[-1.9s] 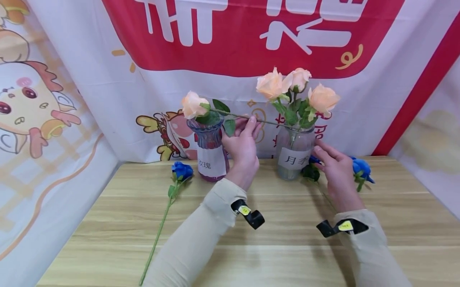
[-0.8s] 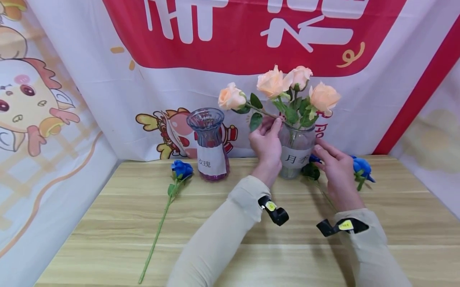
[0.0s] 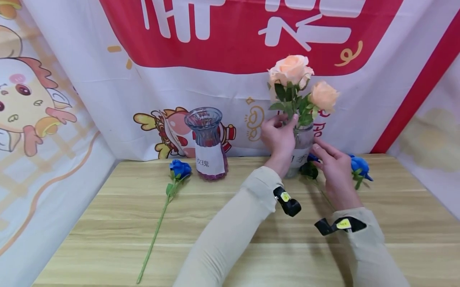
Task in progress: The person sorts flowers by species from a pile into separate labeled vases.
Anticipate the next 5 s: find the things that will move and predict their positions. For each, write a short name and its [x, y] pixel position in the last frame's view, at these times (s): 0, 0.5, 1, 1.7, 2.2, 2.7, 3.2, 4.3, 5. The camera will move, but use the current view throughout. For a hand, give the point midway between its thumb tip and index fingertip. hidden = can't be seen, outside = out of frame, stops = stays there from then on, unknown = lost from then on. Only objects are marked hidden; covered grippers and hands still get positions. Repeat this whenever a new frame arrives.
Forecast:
peach rose: [289, 89] [276, 88] [272, 92] [272, 96] stops
blue rose: [359, 177] [359, 177] [359, 177] [359, 177] [359, 177] [359, 177] [359, 177] [359, 177] [347, 198]
left hand: [289, 116] [284, 113] [282, 116] [244, 121] [191, 105] [192, 112] stops
right hand: [311, 139] [311, 139] [311, 139] [310, 139] [310, 139] [310, 139] [317, 136] [354, 191] [345, 198]

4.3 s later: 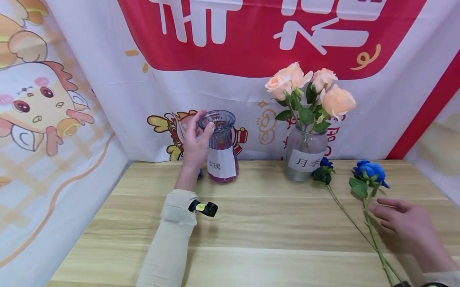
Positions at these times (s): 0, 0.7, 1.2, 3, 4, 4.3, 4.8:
blue rose: [367, 203] [365, 204] [364, 203] [413, 161] [342, 139] [326, 130] [307, 118]
right hand: [370, 198] [361, 205] [360, 208] [372, 157] [316, 123] [299, 117] [277, 110]

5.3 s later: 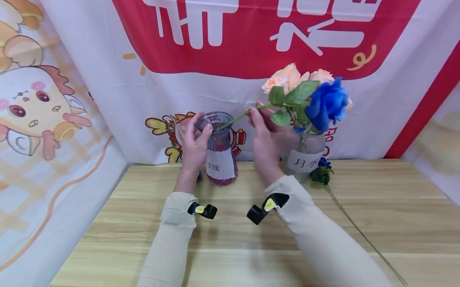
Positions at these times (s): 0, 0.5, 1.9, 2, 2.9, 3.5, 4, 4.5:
blue rose: [287, 104] [249, 91] [234, 104] stops
blue rose: [345, 214] [345, 214] [345, 214] [345, 214] [345, 214] [345, 214] [341, 211] [344, 193]
right hand: [252, 104] [224, 109] [250, 137] [257, 143] [324, 187] [343, 205] [339, 205] unknown

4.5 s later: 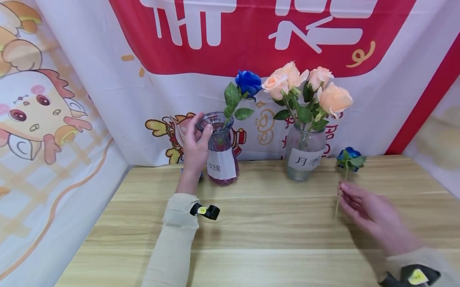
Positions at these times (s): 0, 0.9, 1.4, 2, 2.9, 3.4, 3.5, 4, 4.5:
blue rose: [347, 188] [355, 141] [330, 138] [301, 115] [255, 100] [248, 103] [242, 105] [227, 119] [227, 119]

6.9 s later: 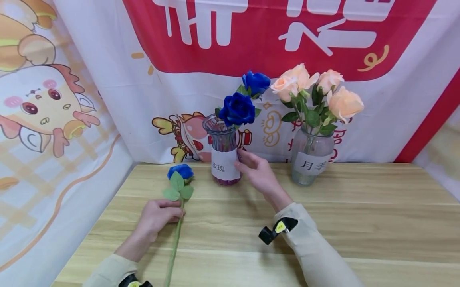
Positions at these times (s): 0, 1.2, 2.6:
blue rose: [181, 210] [146, 128] [185, 100]
left hand: [180, 207] [154, 123] [196, 107]

